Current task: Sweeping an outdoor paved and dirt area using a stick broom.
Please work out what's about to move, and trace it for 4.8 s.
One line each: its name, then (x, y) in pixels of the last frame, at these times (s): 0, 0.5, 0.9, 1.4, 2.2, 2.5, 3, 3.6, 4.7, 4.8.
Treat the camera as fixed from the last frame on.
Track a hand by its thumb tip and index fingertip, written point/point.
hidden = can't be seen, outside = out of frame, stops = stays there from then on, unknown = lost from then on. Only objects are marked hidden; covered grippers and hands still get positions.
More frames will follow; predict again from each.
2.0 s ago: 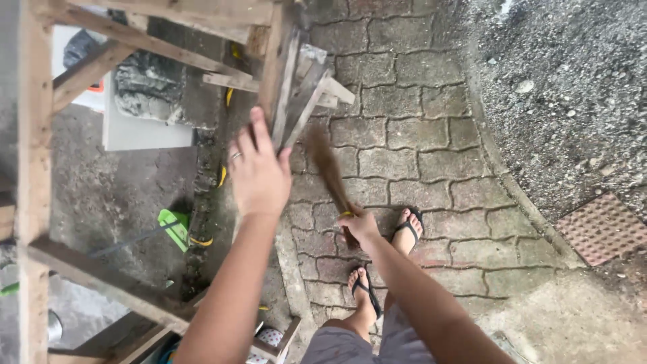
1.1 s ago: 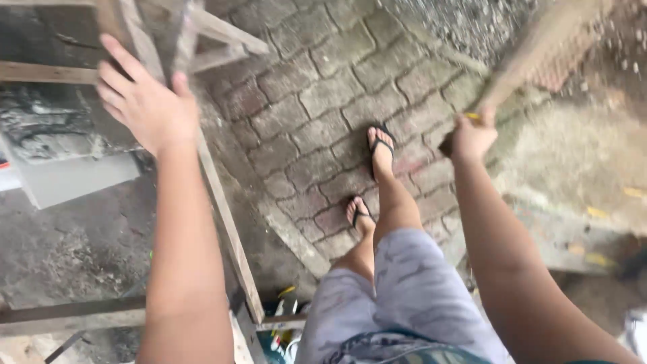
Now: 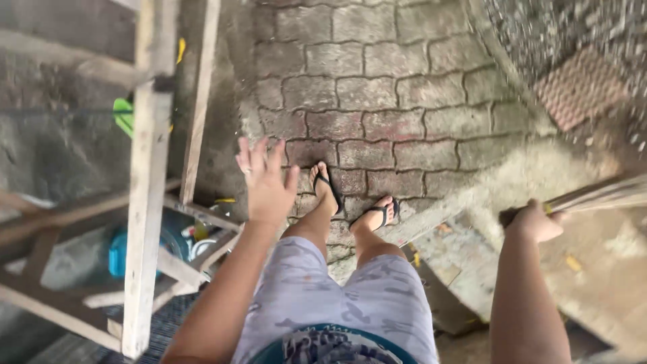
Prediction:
stick broom with yellow band: (591, 197) (304, 64) (35, 202) (62, 138) (102, 70) (50, 135) (68, 155) (98, 166) (159, 205) (178, 201)
wooden frame: (121, 131) (121, 131) (121, 131) (61, 90) (44, 90) (42, 93) (64, 123) (76, 141) hidden hidden
left hand: (295, 170)/(282, 143) (83, 211)/(34, 206) (25, 272)/outside outside outside outside outside outside unknown
right hand: (530, 203)/(549, 200) (299, 174)/(327, 133) (116, 247)/(89, 191) (96, 142)/(77, 116) (120, 90)/(126, 80) (75, 133)/(72, 122) (76, 140)/(83, 136) (76, 147)/(93, 149) (147, 184)/(159, 183) (183, 185)/(184, 181)

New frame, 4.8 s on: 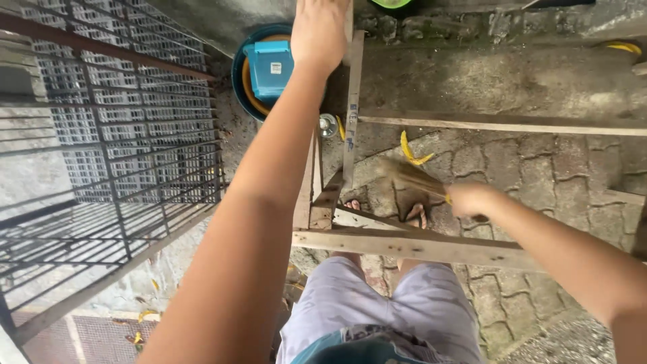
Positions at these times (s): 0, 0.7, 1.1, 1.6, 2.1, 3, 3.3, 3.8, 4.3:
stick broom with yellow band: (422, 182) (427, 160) (477, 86) (425, 83) (390, 72) (431, 88) (451, 70) (494, 123) outside
wooden frame: hidden (515, 97) (534, 81) (511, 56) (490, 32) (505, 54) (528, 79) (557, 135) (593, 155)
slender yellow leaf: hidden (413, 195) (447, 221) stops
right hand: (461, 209)/(451, 192) (466, 172)/(463, 171) (534, 112)/(507, 83) (474, 107)/(455, 89) (438, 106)/(424, 84) (477, 96)/(454, 85) (496, 100)/(483, 87) (533, 210)/(551, 159) outside

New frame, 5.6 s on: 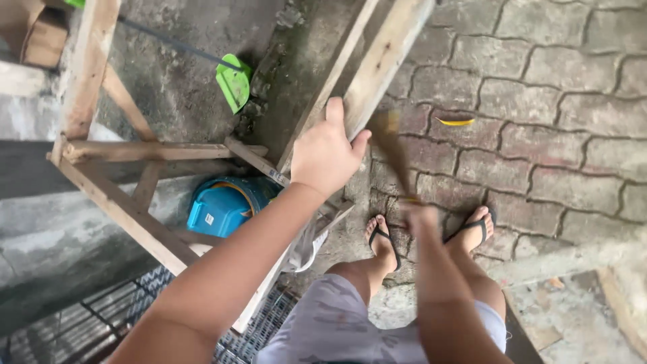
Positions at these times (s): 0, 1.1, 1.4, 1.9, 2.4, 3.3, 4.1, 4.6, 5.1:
stick broom with yellow band: (396, 162) (388, 169) (375, 149) (443, 111) (526, 100) (580, 35) outside outside outside
wooden frame: (233, 71) (268, 43) (282, 31) outside outside outside outside outside outside
left hand: (366, 136)/(336, 107) (373, 141)/(340, 108) (376, 141)/(344, 107) (378, 143)/(347, 108) (368, 144)/(338, 110) outside outside outside outside
right hand: (402, 206)/(403, 206) (385, 212)/(393, 206) (372, 192)/(387, 180) (409, 165)/(407, 170) (479, 144)/(493, 144) (533, 88)/(545, 90) (557, 56)/(562, 63) (581, 33)/(585, 52) (633, 36)/(638, 38)

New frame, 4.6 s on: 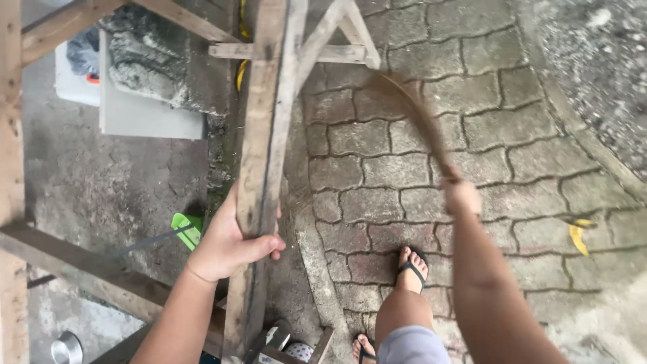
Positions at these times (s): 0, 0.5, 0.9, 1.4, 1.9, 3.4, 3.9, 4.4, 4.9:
stick broom with yellow band: (425, 126) (427, 205) (452, 44) outside outside outside outside (153, 70) (133, 22)
wooden frame: (142, 222) (72, 239) (46, 243) (43, 272) (111, 243) outside outside outside outside
orange-yellow leaf: (242, 75) (242, 75) (242, 75) (242, 75) (242, 75) (242, 75) (242, 75) (236, 59) (229, 40)
left hand: (276, 242)/(265, 176) (267, 232)/(249, 173) (252, 238)/(233, 174) (275, 304)/(258, 212) (317, 267)/(304, 215) outside outside outside outside
right hand: (437, 183)/(449, 193) (444, 265)/(456, 244) (493, 144)/(521, 98) outside outside outside outside (149, 22)/(154, 38) outside

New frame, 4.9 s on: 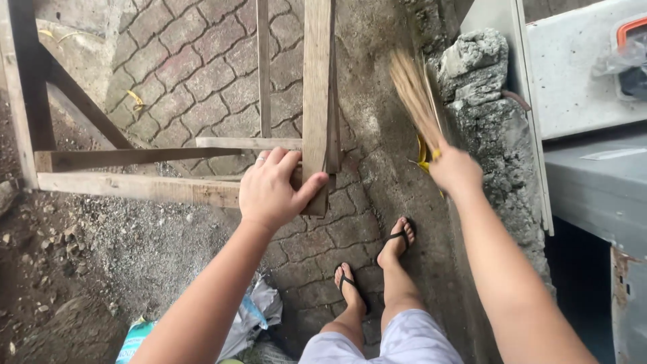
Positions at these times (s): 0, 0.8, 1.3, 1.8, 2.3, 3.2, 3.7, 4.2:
stick broom with yellow band: (420, 111) (419, 210) (416, 268) (397, 249) (371, 251) (387, 155) (374, 133) (380, 143)
wooden frame: (182, 91) (185, 96) (186, 105) (185, 95) (179, 98) (171, 104) (179, 120) (179, 126)
orange-yellow leaf: (422, 150) (378, 180) (141, 211) stops
yellow leaf with dark edge: (421, 165) (402, 204) (249, 241) stops
left hand: (325, 176)/(299, 161) (322, 187)/(295, 172) (316, 195)/(292, 181) (318, 192)/(293, 180) (320, 191)/(293, 181) (325, 194)/(299, 185) stops
right hand: (436, 169)/(441, 140) (433, 277)/(445, 253) (392, 320)/(409, 302) (407, 305)/(409, 285) (413, 297)/(407, 272) (416, 214)/(421, 188) (401, 181)/(401, 164) (409, 200)/(407, 179)

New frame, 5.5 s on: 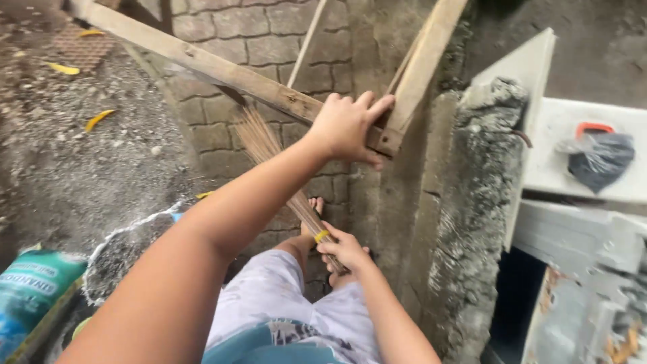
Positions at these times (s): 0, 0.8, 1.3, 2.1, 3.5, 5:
stick broom with yellow band: (283, 177) (376, 229) (377, 205) (228, 186) (169, 185) (210, 32)
wooden frame: (293, 51) (343, 42) (351, 85) stops
left hand: (379, 166)/(393, 94) (523, 159)/(535, 93) (462, 168)/(483, 129) (181, 229)/(165, 218) (168, 273)/(162, 271) (96, 104)/(93, 105)
right hand: (321, 249)/(322, 222) (389, 281)/(394, 255) (397, 273)/(405, 239) (259, 248)/(263, 219) (188, 223)/(191, 206) (188, 85)/(202, 68)

